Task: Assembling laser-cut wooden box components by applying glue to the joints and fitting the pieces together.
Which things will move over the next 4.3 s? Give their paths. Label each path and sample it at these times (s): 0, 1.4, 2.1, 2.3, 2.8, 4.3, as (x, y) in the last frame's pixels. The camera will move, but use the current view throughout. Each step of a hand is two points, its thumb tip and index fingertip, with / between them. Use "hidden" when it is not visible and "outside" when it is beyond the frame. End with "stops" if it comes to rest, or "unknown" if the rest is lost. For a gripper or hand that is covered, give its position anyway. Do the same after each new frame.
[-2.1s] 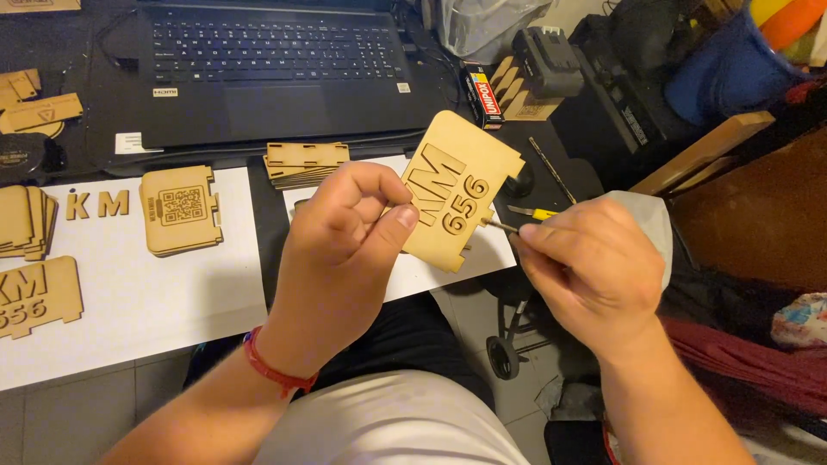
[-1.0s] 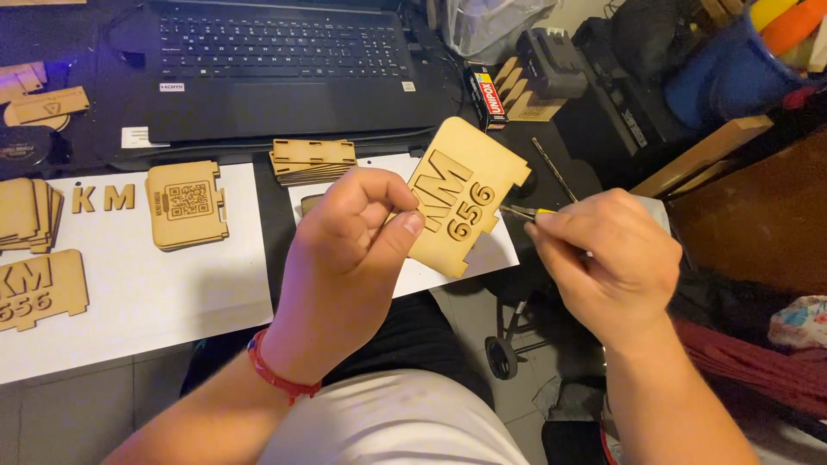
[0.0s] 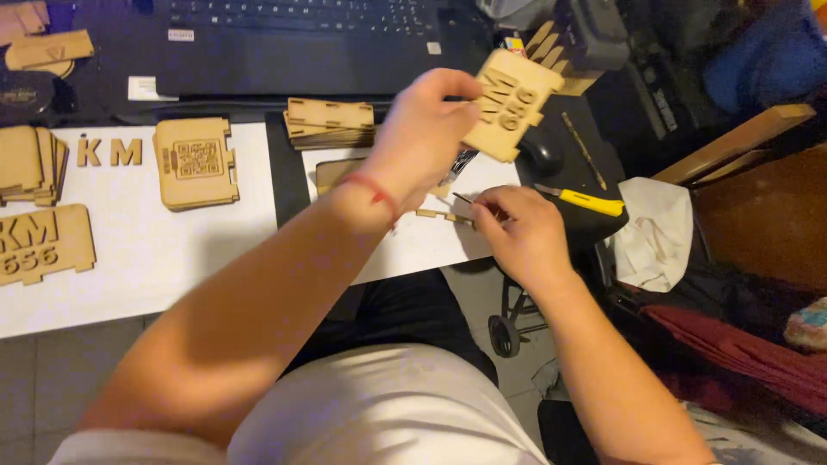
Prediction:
wooden panel with raised KM 656 lettering: (509, 105) (498, 139) (497, 137) (498, 136) (501, 125) (506, 187)
thin glue applicator stick: (467, 200) (455, 198) (455, 198) (456, 197) (501, 193) (587, 185)
left hand: (469, 111)/(479, 94) (472, 129)/(485, 127) (470, 126)/(483, 125) (470, 124)/(485, 123) (474, 117)/(486, 113) (447, 205)/(465, 190)
right hand: (481, 209)/(480, 210) (465, 206)/(465, 210) (465, 203)/(465, 206) (466, 202)/(469, 205) (514, 198)/(511, 202) (610, 192)/(598, 194)

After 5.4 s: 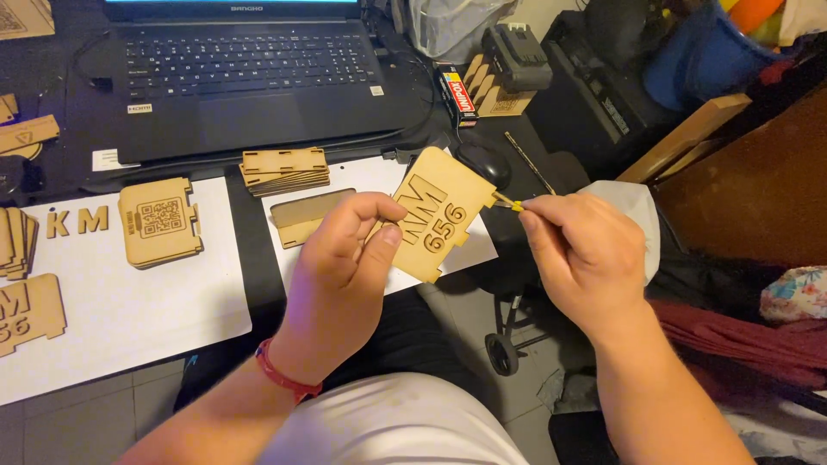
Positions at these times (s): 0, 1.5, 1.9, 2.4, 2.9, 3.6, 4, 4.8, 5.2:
wooden panel with raised KM 656 lettering: (437, 214) (437, 220) (436, 221) (434, 221) (434, 217) (432, 215) (433, 219) (431, 225) (437, 248)
thin glue applicator stick: (508, 203) (521, 203) (510, 216) (513, 202) (511, 210) (492, 245) (477, 248) (566, 170) (496, 223)
left hand: (382, 234)/(399, 221) (388, 237)/(400, 224) (386, 237)/(400, 226) (386, 240)/(398, 226) (390, 237)/(396, 224) (390, 236)/(394, 221) (389, 239)/(395, 224) (388, 238)/(393, 224) (398, 249)/(409, 216)
right hand: (530, 211)/(522, 208) (533, 212)/(534, 218) (529, 215)/(530, 220) (526, 210)/(528, 213) (543, 220)/(538, 219) (500, 253)/(504, 250) (497, 250)/(494, 252) (565, 187)/(560, 189) (501, 223)/(499, 226)

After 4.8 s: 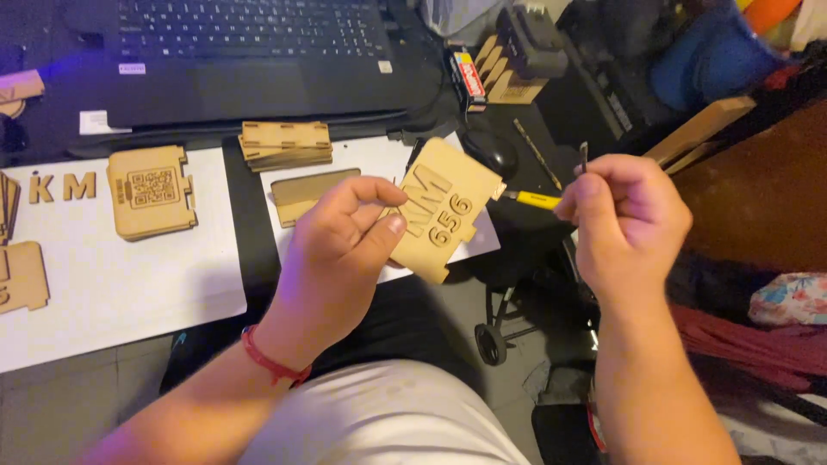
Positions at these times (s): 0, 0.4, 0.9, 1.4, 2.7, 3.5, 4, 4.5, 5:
wooden panel with raised KM 656 lettering: (442, 211) (447, 235) (450, 245) (445, 254) (402, 104) (450, 118) stops
thin glue applicator stick: (584, 160) (507, 212) (507, 253) (484, 234) (430, 208) (412, 210) (420, 206) (424, 199) (416, 205)
left hand: (397, 221)/(402, 207) (407, 233)/(418, 200) (447, 283)/(443, 298) (455, 304)/(453, 311) (375, 126)/(397, 116) (421, 123)/(435, 123) stops
right hand: (582, 178)/(577, 180) (513, 212)/(510, 215) (504, 261)/(509, 257) (497, 247)/(501, 244) (446, 217)/(445, 216) (421, 218)/(424, 229) (433, 213)/(431, 214) (447, 207)/(426, 197) (454, 205)/(424, 199)

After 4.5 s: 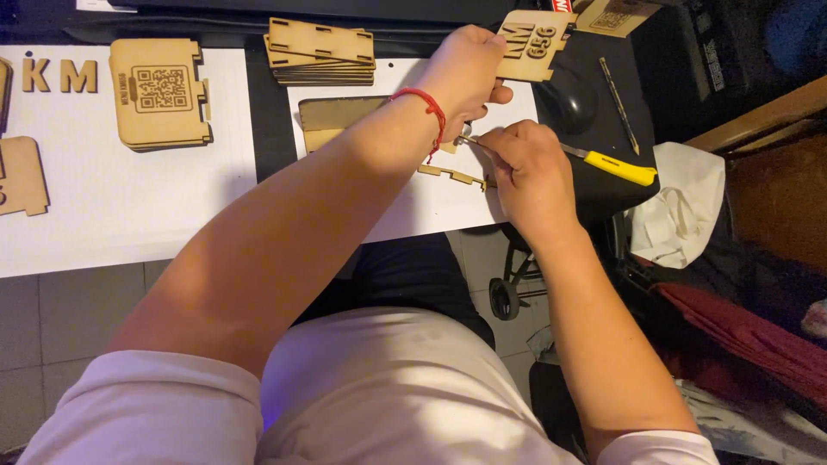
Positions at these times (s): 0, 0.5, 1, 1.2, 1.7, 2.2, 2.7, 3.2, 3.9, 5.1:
thin glue applicator stick: (477, 142) (466, 148) (478, 140) (476, 141) (473, 144) (473, 150) (475, 176) (477, 134) (466, 157) (473, 139)
right hand: (502, 156)/(480, 141) (513, 155)/(478, 143) (506, 153)/(489, 141) (503, 154)/(482, 143) (502, 153)/(477, 148) (487, 146)/(476, 166) (479, 165)/(473, 187) (495, 141)/(484, 138) (487, 155)/(473, 156) (492, 148)/(492, 149)

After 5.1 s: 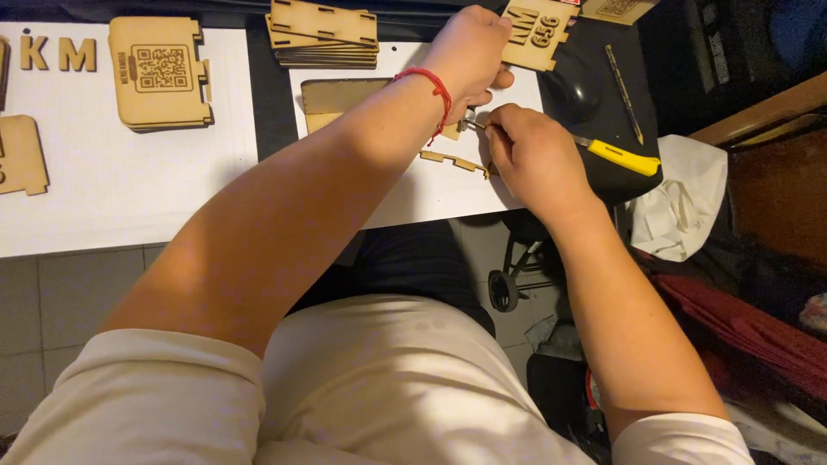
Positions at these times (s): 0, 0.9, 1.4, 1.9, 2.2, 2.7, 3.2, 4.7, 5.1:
thin glue applicator stick: (477, 125) (483, 129) (481, 119) (478, 122) (477, 124) (474, 127) (479, 128) (522, 142) (633, 125)
left hand: (502, 18)/(511, 33) (503, 18)/(512, 28) (510, 9)/(522, 25) (503, 9)/(517, 29) (503, 10)/(515, 28) (502, 16)/(512, 32) (502, 19)/(511, 33) (502, 18)/(511, 29) (516, 12)/(523, 17)
right hand: (496, 134)/(496, 136) (511, 142)/(502, 136) (501, 123)/(497, 119) (481, 118)/(469, 106) (502, 125)/(468, 108) (506, 124)/(483, 121) (500, 123)/(490, 122) (532, 141)/(526, 156) (641, 131)/(618, 146)

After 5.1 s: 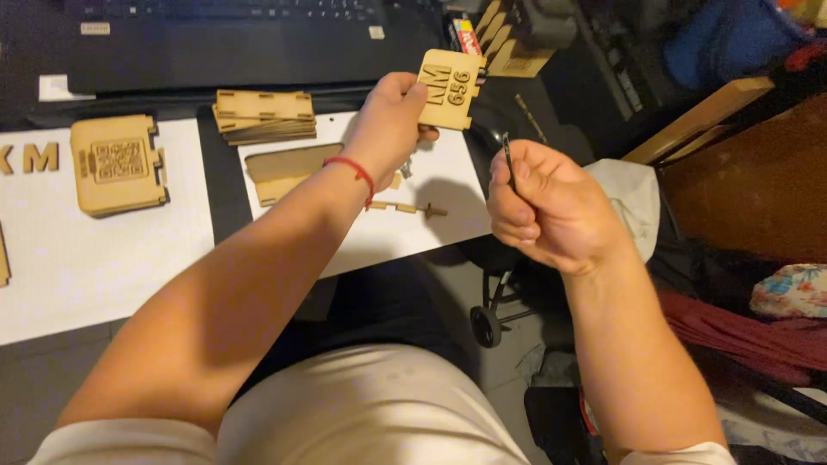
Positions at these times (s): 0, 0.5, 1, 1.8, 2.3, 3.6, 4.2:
wooden panel with raised KM 656 lettering: (447, 89) (444, 150) (432, 168) (419, 183) (411, 190) (409, 197) (401, 199)
thin glue applicator stick: (509, 163) (504, 168) (477, 180) (467, 190) (472, 202) (458, 208) (467, 213)
left hand: (419, 86)/(429, 87) (403, 153)/(421, 138) (386, 181)/(399, 156) (372, 195)/(390, 173) (360, 201)/(383, 179) (354, 207)/(378, 188) (343, 210)/(373, 192)
right hand: (515, 167)/(504, 180) (521, 166)/(506, 176) (494, 176)/(485, 182) (483, 192)/(486, 189) (489, 202)/(491, 205) (479, 205)/(480, 217) (484, 220)/(484, 220)

